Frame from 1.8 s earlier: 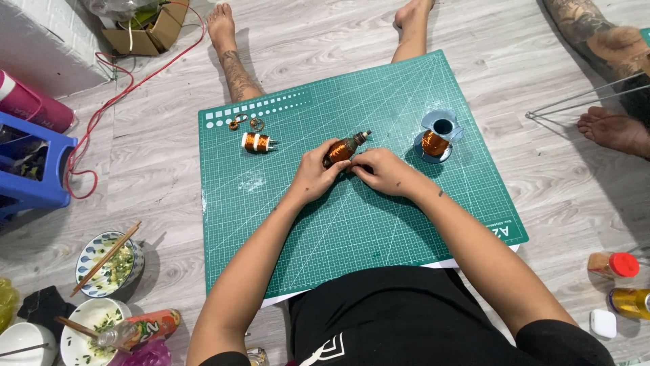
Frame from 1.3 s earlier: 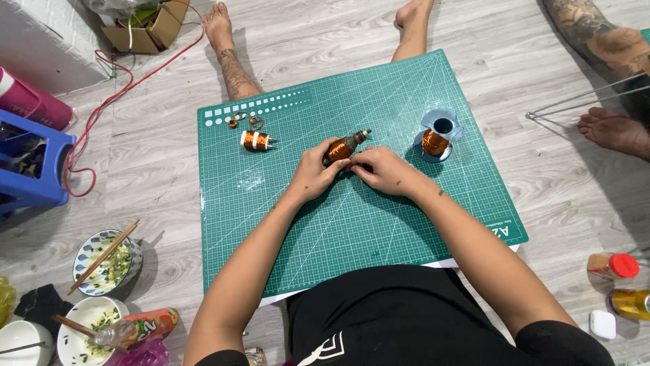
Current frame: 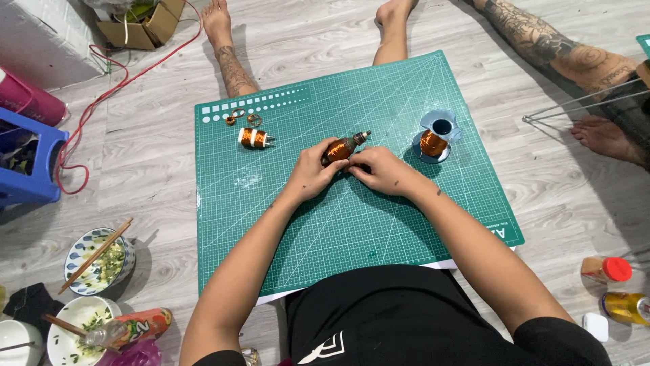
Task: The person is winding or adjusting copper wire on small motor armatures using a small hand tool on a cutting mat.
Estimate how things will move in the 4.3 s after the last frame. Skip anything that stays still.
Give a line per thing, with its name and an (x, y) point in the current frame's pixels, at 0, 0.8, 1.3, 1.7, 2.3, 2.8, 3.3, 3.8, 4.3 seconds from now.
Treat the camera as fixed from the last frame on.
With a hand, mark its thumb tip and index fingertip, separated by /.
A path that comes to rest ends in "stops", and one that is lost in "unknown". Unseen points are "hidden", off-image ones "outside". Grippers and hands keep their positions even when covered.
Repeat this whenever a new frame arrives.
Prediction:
copper-wound motor armature with dark shaft: (342, 149) (333, 147) (345, 162) (351, 172) (357, 178) (342, 150) (333, 141) (322, 133) (319, 131)
left hand: (347, 163)/(339, 141) (334, 161)/(328, 140) (335, 174)/(340, 148) (339, 180)/(348, 156) (344, 177)/(354, 164) (344, 164)/(342, 136) (343, 153)/(331, 135) (333, 145)/(320, 130) (330, 143)/(318, 130)
right hand: (354, 170)/(350, 173) (352, 163)/(352, 160) (353, 160)/(353, 159) (355, 157)/(358, 156) (358, 155)/(357, 155) (358, 155)/(356, 157) (352, 163)/(351, 155) (349, 167)/(346, 154) (347, 171)/(342, 153)

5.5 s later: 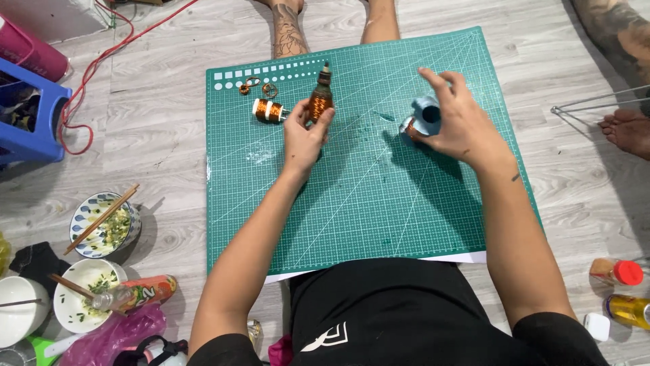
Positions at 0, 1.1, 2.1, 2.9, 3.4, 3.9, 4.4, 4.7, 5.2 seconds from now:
copper-wound motor armature with dark shaft: (321, 100) (184, 73) (197, 72) (303, 96) (324, 105) (373, 149) (352, 112) (377, 152) (339, 110)
blue spool of copper wire: (424, 120) (423, 93) (442, 90) (436, 60) stops
left hand: (332, 110)/(324, 100) (204, 73)/(204, 72) (208, 75)/(207, 73) (318, 111)/(304, 80) (334, 123)/(320, 95) (357, 150)/(367, 128) (346, 120)/(342, 106) (366, 143)/(367, 142) (332, 122)/(325, 108)
right hand: (415, 137)/(423, 70) (431, 83)/(513, 33) (425, 100)/(471, 56) (387, 127)/(426, 70) (361, 142)/(353, 135) (393, 111)/(387, 109) (369, 153)/(368, 151) (387, 130)/(378, 128) (364, 153)/(364, 151)

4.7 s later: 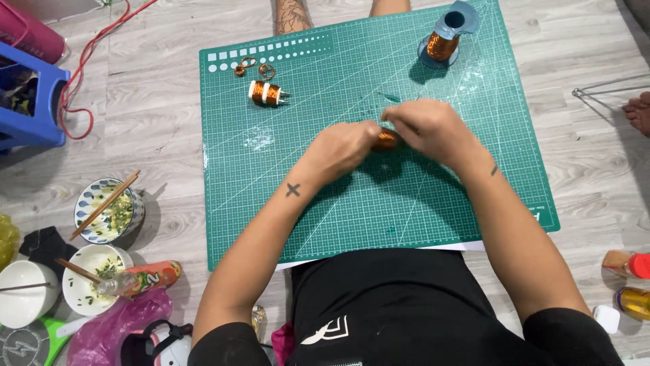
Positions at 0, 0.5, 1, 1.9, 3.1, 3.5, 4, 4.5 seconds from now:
copper-wound motor armature with dark shaft: (383, 139) (343, 95) (391, 157) (340, 109) (358, 115) (350, 104) (323, 86) (318, 83)
blue spool of copper wire: (446, 39) (446, 39) (446, 39) (399, 109) (391, 124) (382, 114) (377, 105) (382, 108)
left hand: (371, 131)/(372, 129) (335, 108)/(327, 93) (378, 144)/(385, 139) (324, 127)/(325, 96) (359, 130)/(361, 93) (354, 122)/(350, 86) (334, 106)/(325, 72) (332, 102)/(321, 71)
right hand: (394, 116)/(384, 114) (369, 141)/(369, 139) (396, 103)/(386, 101) (372, 126)/(367, 126) (371, 125)/(366, 93) (363, 122)/(370, 81) (367, 123)/(381, 68) (387, 121)/(395, 59)

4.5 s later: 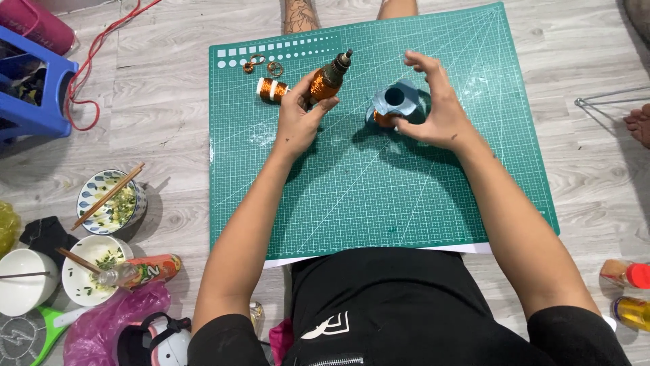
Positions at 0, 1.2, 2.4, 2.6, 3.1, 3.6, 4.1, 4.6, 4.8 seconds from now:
copper-wound motor armature with dark shaft: (327, 80) (252, 48) (193, 44) (165, 44) (155, 48) (182, 46) (198, 49) stops
blue spool of copper wire: (390, 107) (384, 137) (387, 117) (396, 96) (402, 119) (382, 110) (401, 133) (406, 137) (406, 135)
left hand: (340, 100)/(330, 69) (270, 57)/(265, 46) (212, 50)/(206, 38) (185, 50)/(182, 41) (172, 53)/(172, 46) (202, 51)/(199, 44) (216, 52)/(216, 47) stops
right hand: (394, 120)/(405, 58) (394, 124)/(406, 131) (444, 85)/(396, 91) (462, 63)/(429, 99) (450, 74)/(431, 122) (410, 99)/(386, 106) (411, 91)/(415, 118) (411, 108)/(409, 122) (411, 91)/(424, 124)

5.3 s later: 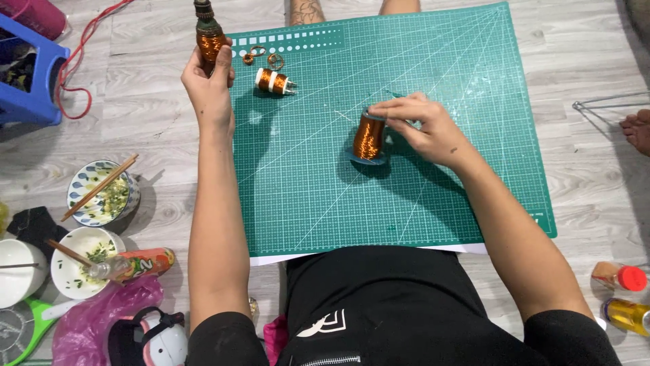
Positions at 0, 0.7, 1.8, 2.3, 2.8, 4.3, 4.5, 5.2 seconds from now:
copper-wound motor armature with dark shaft: (210, 42) (217, 44) (219, 46) (207, 45) (216, 48) (167, 40) (165, 41) (172, 42)
blue spool of copper wire: (370, 136) (355, 160) (353, 152) (349, 150) (349, 152) (360, 155) (362, 149) (391, 103)
left hand: (229, 46)/(226, 39) (236, 48)/(235, 43) (239, 51)/(237, 46) (226, 49)/(228, 44) (232, 52)/(234, 48) (189, 41)/(188, 36) (183, 43)/(181, 37) (195, 44)/(190, 38)
right hand: (387, 125)/(371, 113) (361, 163)/(361, 159) (374, 159)/(359, 153) (376, 157)/(361, 148) (368, 150)/(358, 144) (364, 171)/(341, 125) (348, 165)/(344, 115) (372, 122)/(410, 41)

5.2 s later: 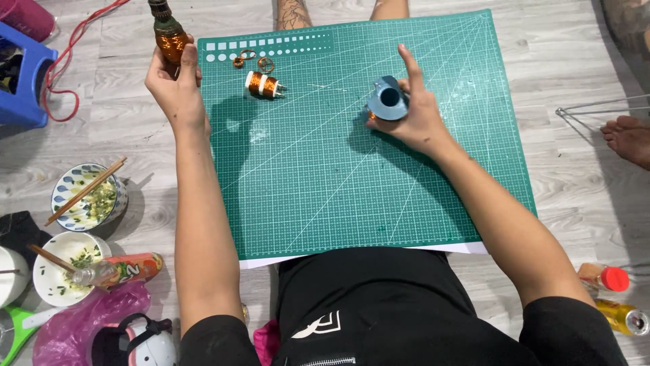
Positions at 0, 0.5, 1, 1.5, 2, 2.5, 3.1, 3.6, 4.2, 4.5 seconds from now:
copper-wound motor armature with dark shaft: (171, 41) (159, 39) (126, 41) (142, 39) (325, 79) (335, 87) (369, 126) (386, 132) (359, 114) (388, 144)
blue spool of copper wire: (386, 105) (420, 76) (447, 59) (478, 42) stops
left hand: (193, 43)/(189, 38) (179, 41)/(176, 36) (148, 43)/(147, 39) (171, 39)/(162, 30) (334, 101)/(329, 62) (340, 107)/(333, 76) (348, 139)/(354, 114) (374, 132)/(368, 116) (348, 114)/(346, 102) (378, 134)/(378, 129)
right hand: (367, 124)/(405, 46) (393, 95)/(453, 20) (435, 85)/(500, 10) (485, 72)/(542, 1) (360, 118)/(379, 47) (357, 132)/(350, 129) (394, 105)/(374, 105) (387, 120)/(376, 115) (368, 122)/(363, 125) (398, 88)/(389, 89)

